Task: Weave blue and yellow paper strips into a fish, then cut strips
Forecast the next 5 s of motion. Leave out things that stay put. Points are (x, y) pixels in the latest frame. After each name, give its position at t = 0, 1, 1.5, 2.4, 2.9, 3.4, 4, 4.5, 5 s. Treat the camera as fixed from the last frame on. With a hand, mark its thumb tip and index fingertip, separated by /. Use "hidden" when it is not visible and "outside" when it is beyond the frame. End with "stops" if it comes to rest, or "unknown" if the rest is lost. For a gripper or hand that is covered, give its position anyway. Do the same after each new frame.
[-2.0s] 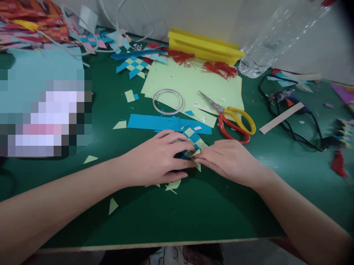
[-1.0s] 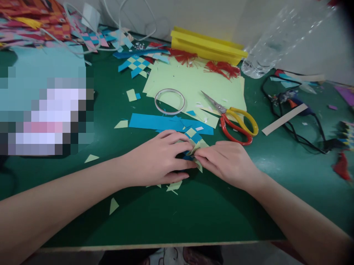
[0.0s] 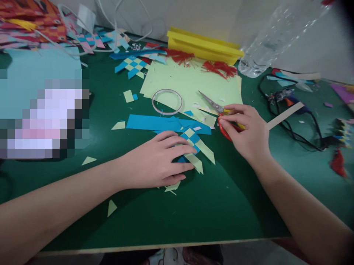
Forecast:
left hand: (185, 174)/(190, 168) (180, 152)/(186, 147) (176, 141)/(178, 136) (185, 161)/(191, 159) (186, 166)/(189, 164) (186, 165)/(190, 164) (185, 165)/(188, 164) (177, 148)/(186, 145) (173, 140)/(183, 136)
right hand: (223, 121)/(220, 121) (210, 152)/(203, 157) (196, 163)/(187, 148) (198, 156)/(189, 148) (198, 158)/(189, 148) (195, 163)/(188, 149) (197, 179)/(186, 147) (210, 141)/(201, 134) (206, 150)/(200, 150)

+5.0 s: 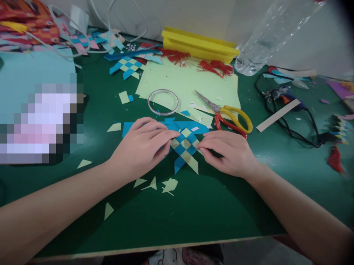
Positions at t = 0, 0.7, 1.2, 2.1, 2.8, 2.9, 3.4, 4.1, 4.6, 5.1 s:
woven blue and yellow paper fish: (185, 144) (189, 145) (183, 145) (181, 154) (175, 147) (176, 146) (170, 129) (168, 126) (171, 129) (172, 135)
scissors with red and yellow handles: (217, 110) (217, 110) (217, 110) (217, 110) (218, 109) (217, 109) (234, 107) (210, 122) (205, 128) (200, 136)
left hand: (169, 141)/(179, 137) (172, 149)/(187, 151) (172, 136)/(171, 136) (179, 148)/(173, 148) (176, 139)/(172, 137) (175, 139)/(173, 138) (164, 124)/(159, 117) (160, 117)/(154, 104) (166, 127)/(165, 121) (165, 135)/(170, 131)
right hand: (202, 150)/(197, 150) (203, 148)/(199, 149) (203, 153)/(200, 143) (205, 156)/(198, 153) (222, 123)/(228, 114) (222, 122)/(228, 113) (222, 126)/(239, 107) (206, 142)/(220, 120) (202, 148)/(216, 121) (202, 154)/(209, 125)

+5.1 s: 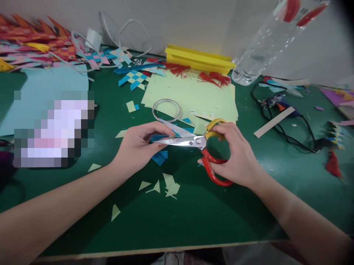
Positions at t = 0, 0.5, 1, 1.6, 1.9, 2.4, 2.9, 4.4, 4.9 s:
woven blue and yellow paper fish: (175, 141) (176, 147) (177, 148) (178, 151) stops
left hand: (168, 141)/(174, 138) (169, 145)/(175, 141) (172, 146)/(175, 146) (172, 147)/(175, 145) (174, 138)/(170, 139) (170, 141)/(171, 141) (173, 141)/(172, 140) (179, 143)/(176, 143) (179, 142)/(176, 139)
right hand: (203, 159)/(208, 132) (200, 161)/(207, 134) (198, 165)/(205, 136) (198, 165)/(205, 136) (199, 166)/(206, 136) (196, 166)/(204, 137) (196, 166)/(203, 137) (197, 168)/(200, 140) (198, 167)/(201, 142)

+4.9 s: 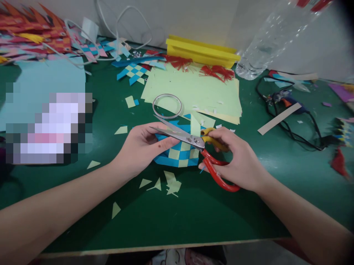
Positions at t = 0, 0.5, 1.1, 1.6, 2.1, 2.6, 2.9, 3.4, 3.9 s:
woven blue and yellow paper fish: (180, 150) (180, 149) (181, 143) (181, 134) (188, 148) (184, 151) (182, 154) (184, 155) (187, 152)
scissors with red and yellow handles: (199, 142) (199, 141) (213, 131) (228, 105) (221, 112) stops
left hand: (181, 139)/(178, 136) (179, 137)/(179, 135) (174, 133)/(169, 133) (175, 143)/(180, 147) (186, 173)/(192, 168) (173, 146)/(186, 145) (171, 141)/(182, 139) (176, 144)/(183, 145) (186, 172)/(193, 167)
right hand: (200, 164)/(203, 139) (201, 162)/(205, 141) (203, 154)/(216, 137) (226, 126)/(240, 108) (226, 123)/(235, 108) (202, 167)/(198, 157) (201, 165)/(194, 153) (202, 159)/(201, 157) (202, 160)/(204, 159)

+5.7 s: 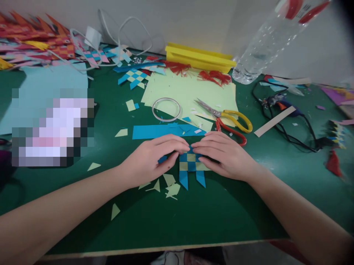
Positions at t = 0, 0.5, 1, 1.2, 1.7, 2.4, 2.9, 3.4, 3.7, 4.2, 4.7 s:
woven blue and yellow paper fish: (191, 158) (191, 158) (191, 160) (192, 160) (192, 167) (189, 168) (189, 167) (189, 166) (186, 163) (187, 160) (188, 159)
left hand: (177, 153)/(189, 153) (183, 171)/(188, 157) (183, 173)/(190, 153) (182, 173)/(190, 153) (181, 165)/(187, 150) (179, 155)/(187, 157) (184, 162)/(181, 160) (184, 167)/(169, 165) (179, 160)/(172, 162) (182, 159)/(178, 156) (180, 155)/(178, 152)
right hand: (201, 160)/(191, 152) (200, 157)/(195, 144) (205, 149)/(197, 140) (206, 148)/(198, 138) (222, 147)/(208, 128) (215, 141)/(207, 127) (200, 158)/(193, 154) (199, 170)/(190, 164) (195, 178)/(186, 168) (194, 175)/(184, 161) (194, 145)/(185, 144)

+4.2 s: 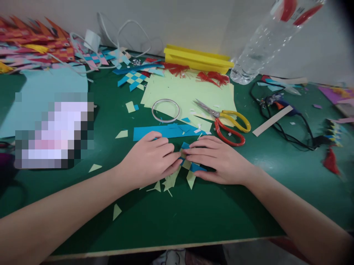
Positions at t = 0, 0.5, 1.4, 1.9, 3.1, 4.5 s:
left hand: (182, 159)/(177, 157) (180, 155)/(177, 152) (164, 129)/(164, 111) (166, 120)/(165, 119) (170, 121)/(167, 123) (174, 128)/(175, 129)
right hand: (194, 175)/(184, 161) (193, 145)/(185, 144) (179, 126)/(177, 125) (182, 124)/(177, 127) (185, 124)/(178, 118) (181, 129)/(179, 130)

